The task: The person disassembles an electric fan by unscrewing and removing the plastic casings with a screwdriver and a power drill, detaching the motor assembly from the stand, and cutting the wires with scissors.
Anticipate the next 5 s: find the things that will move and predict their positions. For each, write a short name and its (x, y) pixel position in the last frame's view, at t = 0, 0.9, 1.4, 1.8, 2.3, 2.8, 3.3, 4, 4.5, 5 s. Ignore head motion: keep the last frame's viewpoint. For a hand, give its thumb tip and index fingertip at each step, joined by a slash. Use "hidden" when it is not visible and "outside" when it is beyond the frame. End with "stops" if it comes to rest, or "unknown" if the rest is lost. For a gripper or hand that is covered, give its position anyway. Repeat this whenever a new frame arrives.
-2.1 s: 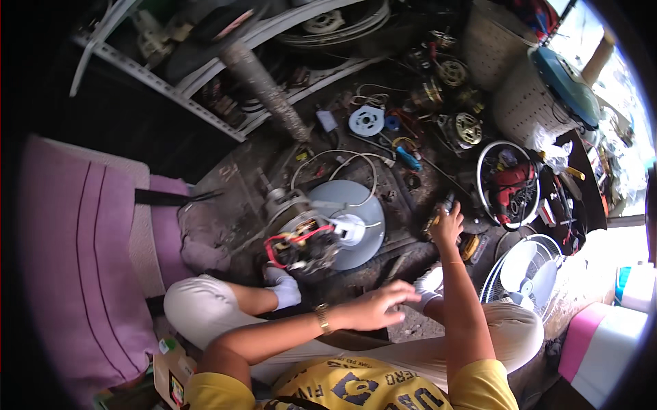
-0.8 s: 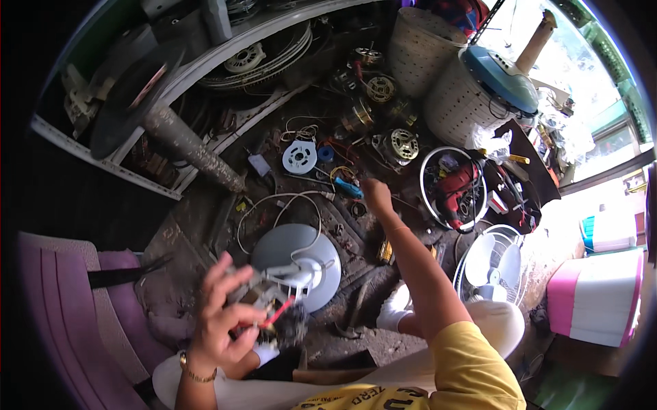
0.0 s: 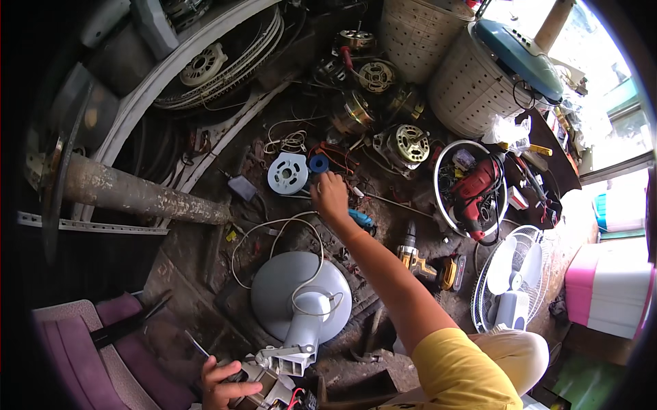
fan motor on grey round-based stand: (269, 387) (259, 379) (255, 380) (244, 372) (242, 370) (247, 371) (246, 361) (232, 347) (240, 345) (250, 341)
light blue round perforated plastic cover: (287, 173) (248, 180) (278, 178) stops
left hand: outside outside outside outside outside/(243, 405) outside/(247, 408) outside/(246, 407) outside/(243, 397) outside outside
right hand: (312, 191)/(321, 179) (257, 198)/(262, 187) (323, 219)/(328, 199) (424, 209)/(428, 194) (502, 242)/(502, 236) (413, 278)/(417, 240) (415, 274)/(411, 251) (544, 277)/(545, 271) (481, 324)/(491, 332) (489, 325)/(504, 326)

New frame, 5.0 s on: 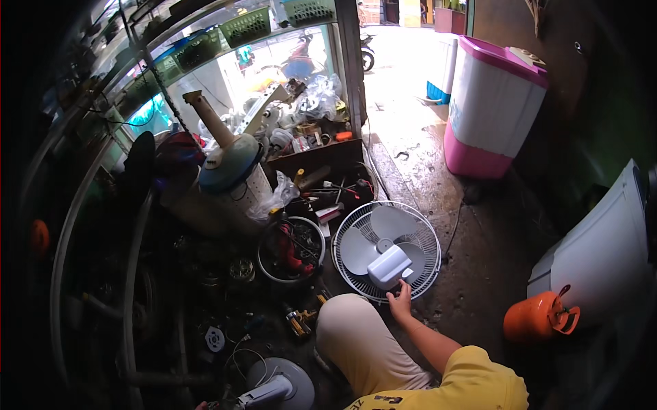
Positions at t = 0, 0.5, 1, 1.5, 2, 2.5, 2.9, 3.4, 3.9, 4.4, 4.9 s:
fan motor on grey round-based stand: (228, 404) (227, 407) (240, 402) (228, 408) (226, 409) (223, 405) (225, 404) (224, 400) (256, 393) (264, 389) (247, 396)
white fan grille with blade and motor casing: (386, 250) (389, 254) (387, 253) (438, 231) (390, 250) (394, 251) stops
long screwdriver with blue handle: (282, 296) (282, 296) (282, 296) (282, 296) (282, 296) (282, 296) (282, 296) (306, 292) (330, 290) (535, 243) (537, 243)
left hand: outside outside outside outside outside/(207, 402) outside/(207, 399) outside/(206, 403) outside/(205, 401) (209, 406)/(203, 397) (208, 386)/(203, 379) (201, 386)/(197, 379)
right hand: (393, 294)/(407, 280) (405, 301)/(407, 297) (405, 297)/(402, 294) (452, 275)/(446, 275) (401, 290)/(398, 291) (356, 297)/(354, 288) (318, 284)/(323, 281) (316, 288)/(318, 285) (367, 290)/(361, 281) (540, 259)/(542, 256) (546, 251)/(547, 246)

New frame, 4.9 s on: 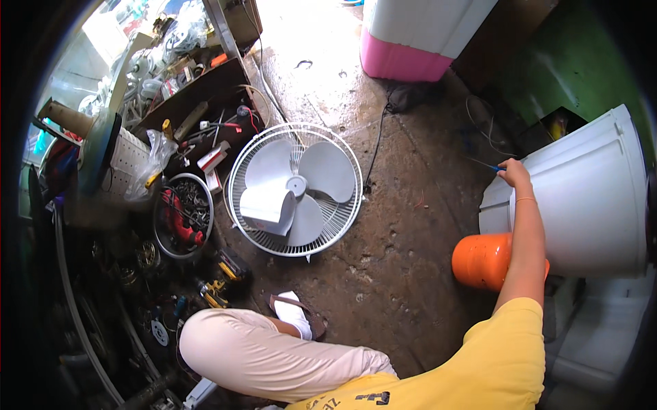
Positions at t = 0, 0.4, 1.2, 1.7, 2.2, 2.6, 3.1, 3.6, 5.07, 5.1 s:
fan motor on grey round-based stand: (193, 400) outside outside outside outside outside outside outside outside outside
long screwdriver with blue handle: (485, 164) (495, 156) (464, 202) (268, 279) (310, 262) hidden hidden hidden hidden hidden
blue-handled scissors: (467, 143) (467, 143) (432, 201) (296, 305) (256, 321) (209, 337) (130, 357) (151, 406) outside outside
left hand: (155, 409)/(151, 401) outside outside outside outside outside outside outside outside outside
right hand: (498, 173)/(498, 165) (499, 163)/(502, 160) (495, 210)/(487, 196) (313, 302)/(307, 285) (318, 279)/(329, 265) (326, 289)/(332, 282) (141, 377)/(124, 319) (158, 406)/(147, 409) outside outside

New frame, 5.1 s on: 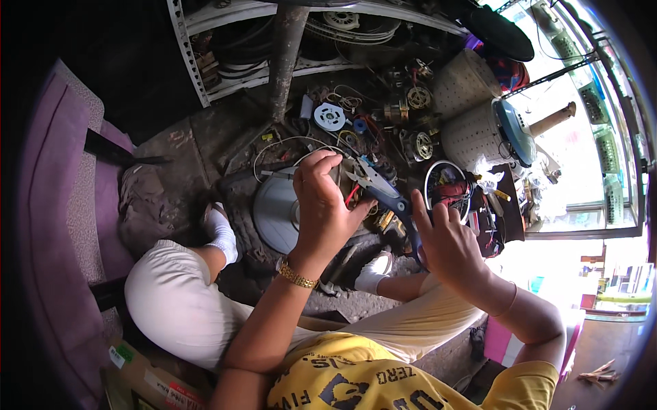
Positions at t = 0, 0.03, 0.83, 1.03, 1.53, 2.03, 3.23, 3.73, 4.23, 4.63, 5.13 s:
fan motor on grey round-based stand: (347, 197) (347, 198) (357, 191) (372, 198) (368, 200) (366, 200) (338, 207) (361, 204) (354, 197) (354, 197) (348, 200)
blue-handled scissors: (388, 199) (388, 199) (426, 190) (397, 201) hidden hidden (384, 197) stops
left hand: (368, 202)/(338, 157) (368, 202)/(337, 158) (358, 199)/(363, 185) (369, 189)/(375, 184) (375, 178)/(378, 173) (346, 207)/(355, 183) (347, 249)/(368, 245) (356, 208)/(373, 196) (336, 146)/(339, 140) (351, 192)/(361, 182) (360, 200)/(366, 196)
right hand: (423, 245)/(416, 194) (424, 240)/(416, 193) (420, 204)/(424, 197) (394, 211)/(400, 204) (391, 210)/(389, 181) (394, 214)/(409, 191) (379, 231)/(386, 222) (393, 228)/(403, 210) (360, 229)/(365, 229) (408, 274)/(413, 283) (402, 271)/(408, 275)

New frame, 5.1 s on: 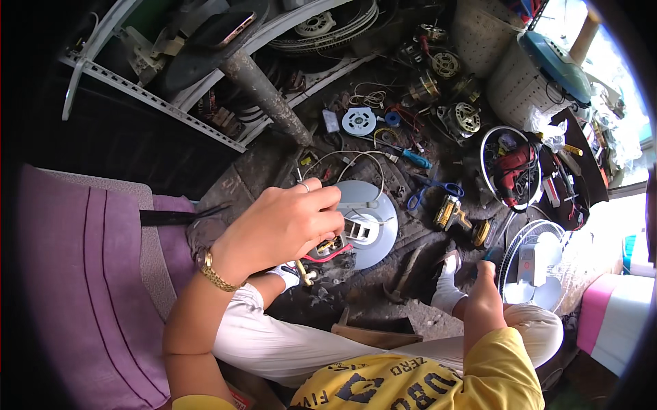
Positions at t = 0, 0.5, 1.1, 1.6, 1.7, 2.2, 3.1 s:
fan motor on grey round-based stand: (320, 236) (314, 248) (323, 243) (328, 245) (330, 245) (332, 237) (328, 238)
long screwdriver with blue handle: (499, 241) (477, 278) outside outside outside outside outside
left hand: (324, 237)/(327, 232) (310, 260)/(334, 225) (328, 231)/(335, 215) (336, 239)/(340, 221) (338, 242)/(340, 222) (337, 236)/(336, 212) (336, 254)/(336, 217)
right hand: (475, 265)/(484, 267) (470, 265)/(466, 269) (460, 380)/(457, 362) (458, 382)/(452, 364) (464, 382)/(454, 364) (492, 346)/(498, 319) (478, 313)/(480, 309)

